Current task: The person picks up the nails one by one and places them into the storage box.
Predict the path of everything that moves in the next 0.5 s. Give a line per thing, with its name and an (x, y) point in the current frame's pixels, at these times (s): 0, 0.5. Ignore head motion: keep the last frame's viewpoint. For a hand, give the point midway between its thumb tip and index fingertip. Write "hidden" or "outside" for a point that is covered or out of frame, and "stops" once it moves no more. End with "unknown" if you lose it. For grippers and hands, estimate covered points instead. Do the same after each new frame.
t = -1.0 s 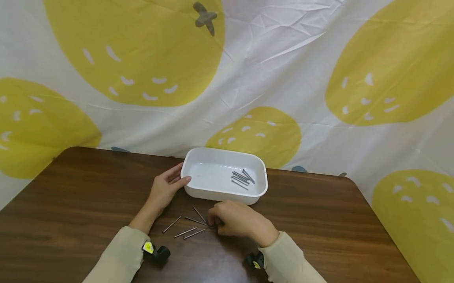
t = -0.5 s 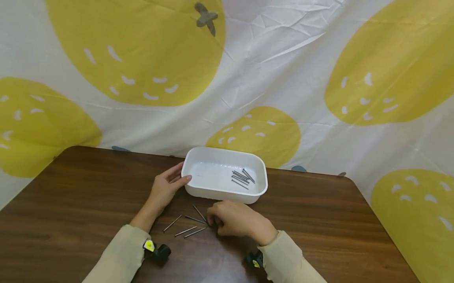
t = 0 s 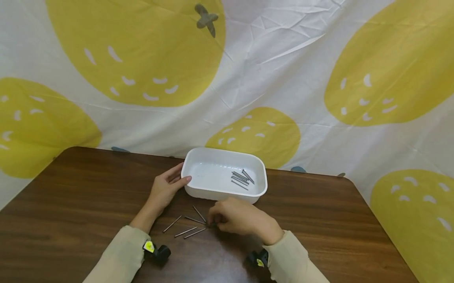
metal nail: (212, 225) (228, 202)
right hand: (219, 220) (228, 198)

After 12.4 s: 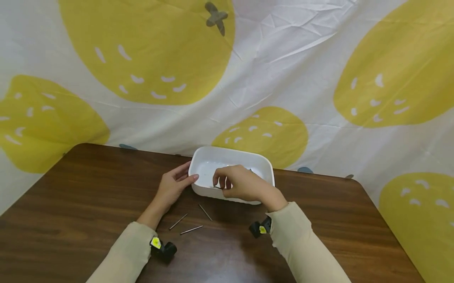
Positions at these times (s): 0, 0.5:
metal nail: (221, 189) (233, 177)
right hand: (224, 186) (232, 174)

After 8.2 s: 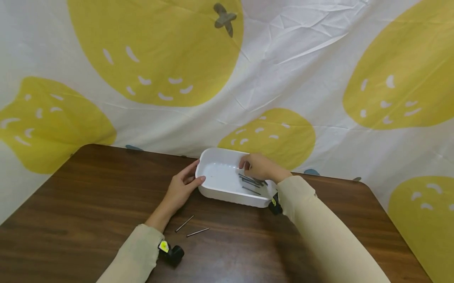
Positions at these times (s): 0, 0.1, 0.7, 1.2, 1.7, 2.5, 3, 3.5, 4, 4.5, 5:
metal nail: (198, 232) (198, 232) (198, 232) (198, 232) (198, 232) (193, 233) (193, 234) (207, 220) (220, 205) (234, 191) (241, 179)
right hand: (244, 169) (245, 168) (240, 188) (221, 203) (206, 218) (199, 232) (205, 235) (209, 227) (223, 206) (233, 188) (239, 177)

